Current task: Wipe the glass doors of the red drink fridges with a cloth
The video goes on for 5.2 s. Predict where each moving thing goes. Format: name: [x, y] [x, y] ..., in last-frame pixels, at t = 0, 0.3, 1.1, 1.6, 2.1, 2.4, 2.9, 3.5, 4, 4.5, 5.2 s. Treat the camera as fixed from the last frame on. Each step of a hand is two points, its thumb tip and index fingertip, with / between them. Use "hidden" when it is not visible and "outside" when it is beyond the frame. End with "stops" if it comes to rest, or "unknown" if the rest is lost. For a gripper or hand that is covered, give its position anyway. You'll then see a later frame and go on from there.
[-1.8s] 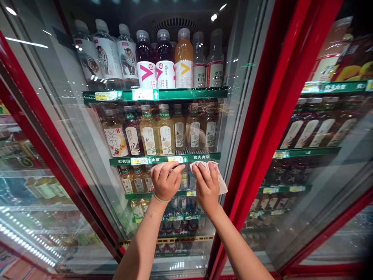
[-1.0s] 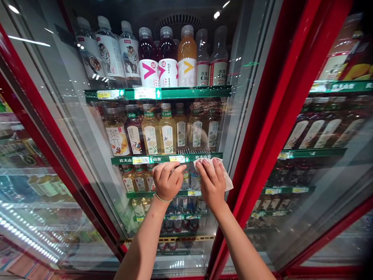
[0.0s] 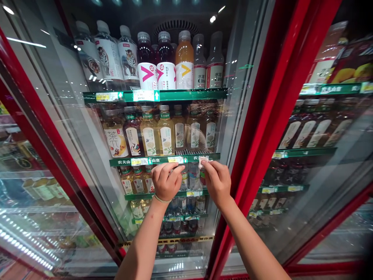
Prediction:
white cloth: [203, 163] [201, 164] [203, 161] [191, 162] [185, 160] [185, 160] [174, 166] [163, 166] [169, 163] [156, 163] [154, 164]
left hand: [176, 169]/[184, 167] [176, 169]/[184, 167] [173, 167]/[179, 165] [162, 170]/[162, 162] [163, 173]/[160, 161] [163, 173]/[161, 162] [157, 173]/[161, 162] [147, 169]/[150, 163] [141, 167]/[141, 165] stops
right hand: [209, 168]/[204, 159] [208, 167]/[205, 161] [200, 165]/[199, 157] [194, 164]/[193, 160] [185, 164]/[184, 159] [184, 164]/[182, 160] [177, 166]/[175, 162] [168, 169]/[165, 164] [167, 168]/[166, 161] [161, 167]/[158, 162] [159, 167]/[157, 163]

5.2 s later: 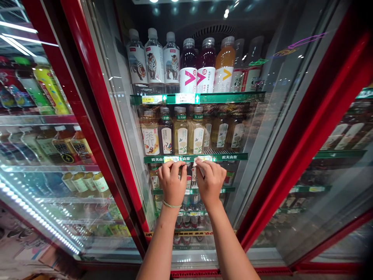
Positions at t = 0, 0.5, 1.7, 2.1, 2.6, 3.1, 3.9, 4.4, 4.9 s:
white cloth: [197, 163] [210, 161] [197, 164] [212, 163] [227, 163] [202, 164] [200, 166] [195, 162] [187, 165]
left hand: [183, 166]/[184, 164] [183, 167]/[184, 164] [183, 167]/[183, 164] [183, 167]/[183, 165] [188, 164]/[188, 164] [188, 164]/[188, 164] [186, 165]/[187, 164] [177, 164]/[178, 163] [173, 164]/[174, 164]
right hand: [202, 166]/[200, 162] [206, 164]/[205, 161] [201, 167]/[200, 164] [213, 166]/[213, 163] [221, 167]/[222, 164] [208, 168]/[206, 164] [202, 167]/[201, 164] [196, 167]/[195, 164] [189, 166]/[188, 164]

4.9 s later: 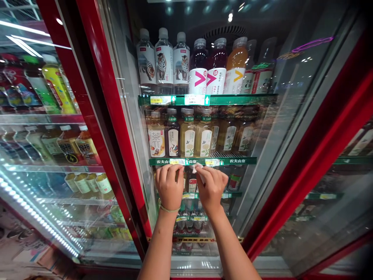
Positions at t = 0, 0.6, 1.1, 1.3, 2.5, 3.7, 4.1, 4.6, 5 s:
white cloth: [196, 169] [186, 169] [196, 164] [178, 171] [177, 166] [162, 170] [156, 166] [149, 173] [149, 173]
left hand: [181, 167]/[182, 167] [174, 168]/[176, 166] [168, 168]/[169, 168] [165, 168]/[166, 168] [147, 171]/[148, 168] [144, 174]/[146, 169] [138, 174]/[141, 169] stops
right hand: [198, 169]/[197, 167] [191, 170]/[190, 168] [191, 169]/[190, 167] [184, 172]/[182, 170] [175, 172]/[174, 165] [162, 172]/[160, 169] [156, 170]/[154, 167] [151, 172]/[149, 169] [149, 173]/[148, 171]

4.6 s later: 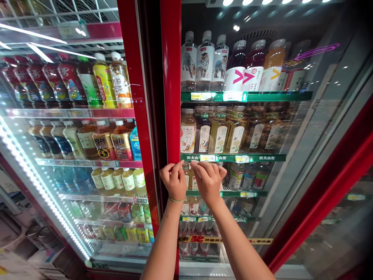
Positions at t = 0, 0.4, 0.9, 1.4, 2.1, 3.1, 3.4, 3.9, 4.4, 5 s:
white cloth: [192, 165] [192, 165] [188, 168] [197, 167] [199, 167] [214, 167] [220, 166] [233, 163] [236, 169] [246, 167]
left hand: [179, 166]/[182, 161] [178, 167]/[181, 163] [178, 168]/[182, 164] [179, 169]/[183, 165] [182, 169]/[186, 166] [202, 168]/[206, 164] [207, 167]/[210, 163] [215, 167]/[219, 163] [220, 166]/[224, 163] [229, 166]/[233, 162]
right hand: [194, 164]/[193, 162] [192, 165]/[191, 163] [192, 170]/[190, 168] [197, 170]/[195, 167] [200, 171]/[199, 168] [216, 170]/[215, 167] [222, 170]/[221, 167] [232, 168]/[231, 165] [239, 169]/[237, 166] [248, 169]/[246, 165]

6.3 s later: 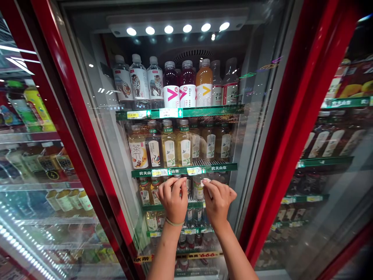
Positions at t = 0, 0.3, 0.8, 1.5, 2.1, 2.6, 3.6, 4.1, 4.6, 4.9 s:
white cloth: [205, 182] [206, 184] [208, 180] [215, 183] [226, 178] [237, 180] [246, 179] [245, 177] [233, 183] [241, 181]
left hand: [182, 182]/[185, 178] [187, 181]/[190, 179] [193, 181]/[196, 178] [199, 180]/[202, 178] [208, 180]/[211, 178] [212, 180]/[214, 178] [214, 181]/[216, 178] [214, 182]/[216, 179] [213, 183]/[216, 180] [207, 184]/[209, 181]
right hand: [204, 184]/[202, 182] [206, 185]/[204, 181] [212, 183]/[211, 181] [220, 183]/[219, 180] [229, 181]/[228, 178] [237, 180]/[236, 178] [248, 182]/[246, 178] [248, 182]/[246, 177] [238, 185]/[234, 179] [239, 184]/[236, 178]

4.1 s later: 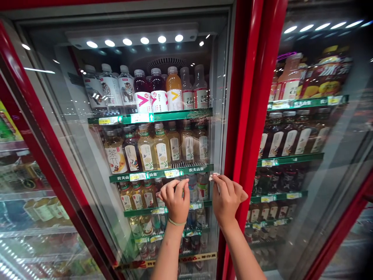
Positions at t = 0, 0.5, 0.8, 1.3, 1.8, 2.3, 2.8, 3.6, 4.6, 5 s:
white cloth: [213, 177] [202, 184] [210, 181] [193, 180] [194, 177] [202, 185] [206, 182] [216, 185] [211, 185] [210, 189]
left hand: [184, 183]/[186, 180] [183, 185]/[186, 182] [177, 186]/[179, 183] [164, 186]/[165, 183] [156, 187]/[157, 184] [169, 187]/[170, 184] [187, 190]/[189, 186] [187, 192]/[187, 188] [187, 193]/[189, 191] [187, 192]/[189, 191]
right hand: [216, 182]/[214, 178] [207, 185]/[203, 180] [208, 185]/[205, 178] [201, 182]/[198, 174] [194, 187]/[192, 177] [204, 188]/[203, 179] [211, 188]/[208, 184] [217, 192]/[214, 189] [210, 192]/[208, 190] [208, 193]/[206, 191]

